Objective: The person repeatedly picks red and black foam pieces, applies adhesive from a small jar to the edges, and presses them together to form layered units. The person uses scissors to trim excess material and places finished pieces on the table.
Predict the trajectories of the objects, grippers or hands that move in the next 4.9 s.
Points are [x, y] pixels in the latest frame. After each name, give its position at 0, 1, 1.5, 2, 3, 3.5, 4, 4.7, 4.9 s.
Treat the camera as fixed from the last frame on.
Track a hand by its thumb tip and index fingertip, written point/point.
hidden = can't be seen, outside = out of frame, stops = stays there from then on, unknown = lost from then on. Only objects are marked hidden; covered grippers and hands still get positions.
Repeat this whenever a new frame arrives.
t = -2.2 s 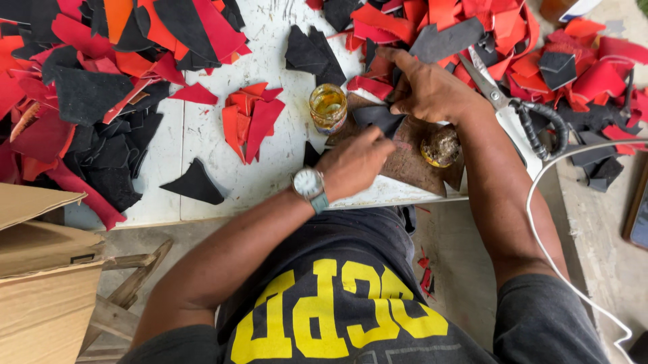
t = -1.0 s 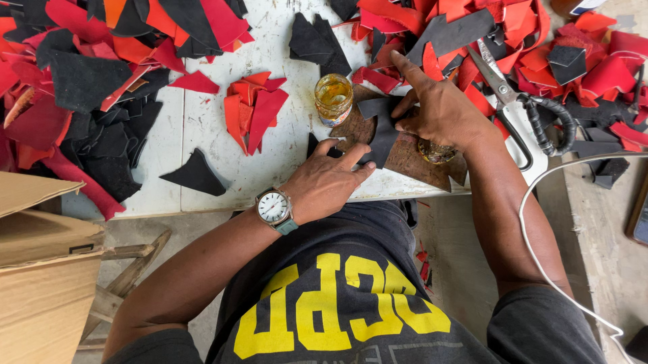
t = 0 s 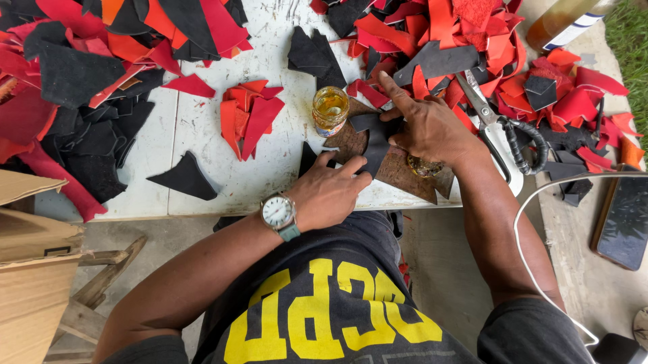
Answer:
black angular foam piece: [376, 139] [373, 136] [372, 130] [377, 121] [395, 91] [416, 49] [439, 1] stops
long black foam strip: hidden hidden hidden hidden hidden hidden hidden [163, 73] [225, 61]
left hand: [347, 195]/[362, 183] [350, 172]/[363, 171] [365, 169]/[365, 167] [373, 169]/[381, 145] [387, 163]/[393, 122] [166, 126]/[148, 105] [145, 98]/[142, 93] [127, 53]/[123, 44] [198, 65]/[195, 59]
right hand: [392, 143]/[385, 70] [387, 131]/[390, 59] [392, 125]/[398, 57] [404, 99]/[405, 51] [434, 99]/[448, 21] unknown

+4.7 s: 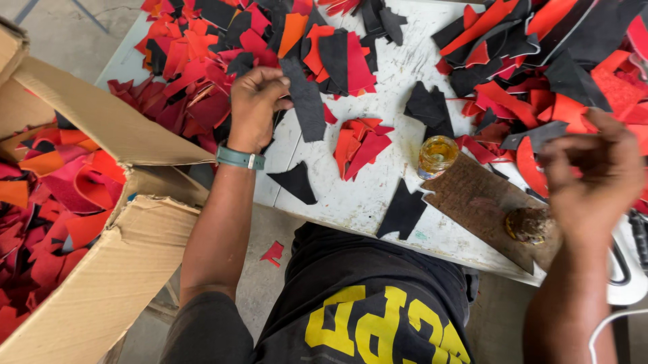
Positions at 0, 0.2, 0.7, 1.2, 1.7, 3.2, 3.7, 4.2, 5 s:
black notched foam piece: [403, 211] [403, 211] [403, 211] [403, 211] [403, 211] [403, 211] [403, 211] [403, 211] [388, 181]
long black foam strip: [305, 99] [358, 99] [431, 136] [418, 180] [406, 174] [292, 134] [313, 147] stops
left hand: [287, 81]/[287, 74] [335, 99]/[335, 94] [397, 153]/[401, 135] [403, 195]/[406, 191] [397, 167]/[401, 159] [288, 132]/[283, 121] [306, 181]/[296, 164] [326, 222]/[324, 205] [379, 189]/[367, 143]
right hand: [551, 150]/[584, 122] [410, 188]/[450, 126] [449, 157]/[489, 116] [436, 168]/[475, 117] [481, 172]/[512, 130] [466, 185]/[485, 158] [443, 222]/[468, 176] [430, 234]/[451, 188] [607, 263]/outside

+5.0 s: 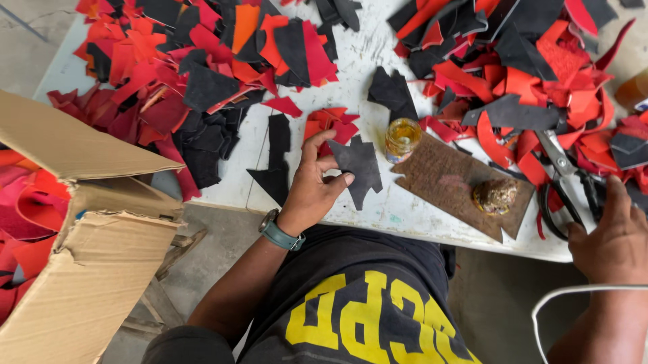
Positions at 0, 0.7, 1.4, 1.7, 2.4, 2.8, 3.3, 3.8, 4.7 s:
black notched foam piece: [357, 168] [305, 118] [313, 93] [297, 51] [489, 82] [510, 85] [530, 116] [410, 125] [335, 161]
large black-handled scissors: [568, 175] [586, 187] [584, 226] [562, 219] [464, 179] [466, 183] [494, 188] [582, 178] [565, 167]
left hand: [351, 178]/[334, 133] [297, 124]/[279, 81] [308, 105]/[287, 67] [296, 80]/[288, 45] [468, 127]/[482, 78] [486, 127]/[508, 79] [501, 158]/[524, 114] [405, 149]/[412, 122] [338, 171]/[339, 152]
right hand: [567, 222]/[616, 179] [564, 232]/[586, 207] [548, 244]/[562, 213] [543, 248]/[530, 194] [425, 199]/[432, 177] [430, 188]/[433, 184] [456, 180]/[458, 168] [553, 196]/outside [409, 176]/[406, 151]

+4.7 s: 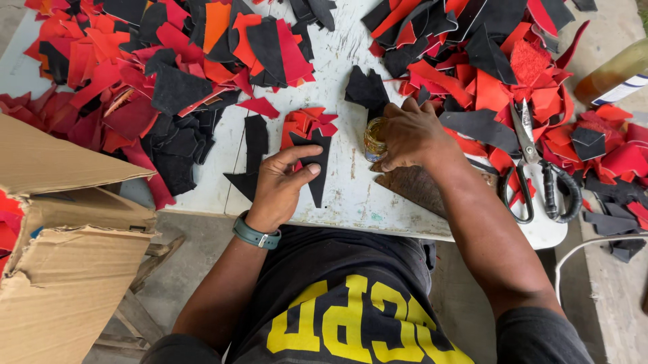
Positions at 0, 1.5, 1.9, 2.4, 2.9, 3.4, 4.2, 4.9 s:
black notched foam piece: [314, 162] [345, 176] [322, 168] [313, 167] [312, 168] [326, 155] [339, 162] [337, 155]
left hand: [318, 172]/[318, 153] [346, 175]/[354, 145] [321, 173]/[325, 143] [310, 176]/[315, 147] [308, 177]/[313, 148] [322, 165]/[329, 134] [334, 170]/[345, 135] [331, 166]/[340, 135]
right hand: [389, 174]/[384, 149] [388, 200]/[369, 162] [413, 170]/[386, 134] [396, 163]/[367, 135] [393, 159]/[376, 145] [411, 170]/[381, 132] [385, 197]/[363, 156] [373, 219]/[358, 183]

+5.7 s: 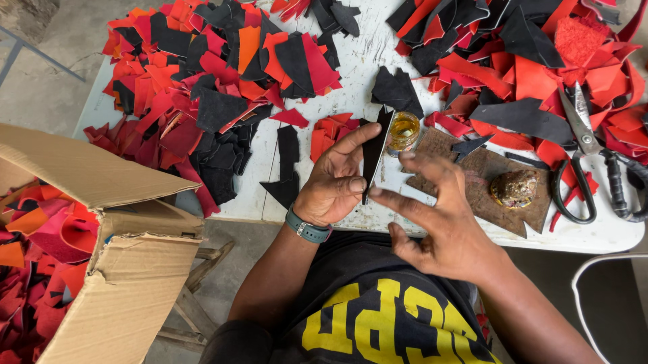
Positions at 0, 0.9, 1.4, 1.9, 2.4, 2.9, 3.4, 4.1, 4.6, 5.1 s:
black notched foam piece: [375, 150] [373, 158] [371, 155] [374, 162] [373, 173] [346, 151] [389, 77] [394, 90] stops
broad black foam piece: [219, 109] [219, 109] [219, 109] [219, 109] [219, 109] [219, 109] [219, 109] [220, 106] [221, 104] [260, 112]
left hand: [363, 185]/[377, 127] [360, 193]/[379, 133] [357, 190]/[376, 134] [359, 191]/[375, 142] [360, 198]/[380, 147] [346, 153]/[341, 115] [381, 76]/[386, 69] [260, 96]/[263, 95] [259, 132]/[246, 128] [252, 108]/[250, 106]
right hand: [395, 228]/[378, 199] [402, 199]/[386, 166] [385, 255]/[368, 233] [394, 220]/[369, 189] [417, 174]/[410, 128] [392, 245]/[370, 222] [466, 206]/[473, 169] [446, 208]/[450, 171] [450, 212]/[453, 180] [452, 210]/[454, 176]

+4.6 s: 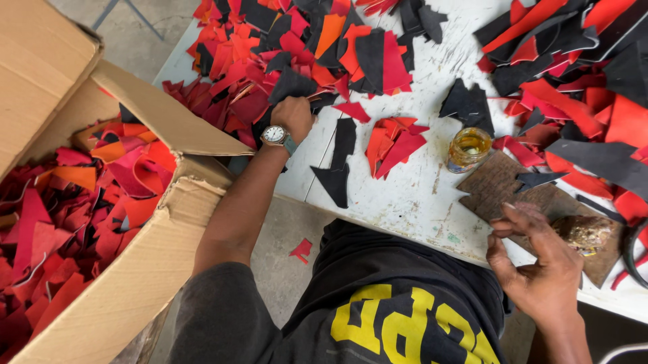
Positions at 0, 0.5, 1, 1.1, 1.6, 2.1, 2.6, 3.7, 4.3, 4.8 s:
black tapered foam piece: hidden hidden [310, 54] [302, 46] [375, 112] [386, 132] [395, 150] [421, 185] [386, 174] [421, 180]
broad black foam piece: [292, 84] [327, 98] [308, 108] stops
left hand: [317, 118]/[306, 112] [318, 93]/[316, 91] [297, 57]/[298, 61] [288, 49]/[295, 53] [365, 118]/[357, 72] [380, 136]/[375, 107] [395, 152]/[400, 129] [427, 178]/[445, 149] [383, 176]/[391, 146] [412, 188]/[430, 153]
right hand: [497, 241]/[511, 210] [500, 240]/[513, 206] [500, 232]/[514, 201] [501, 232]/[513, 200] [509, 213]/[528, 173] [488, 181]/[469, 145] [505, 192]/[488, 154] [475, 226]/[457, 194] [494, 177]/[467, 158] [504, 236]/[493, 172]

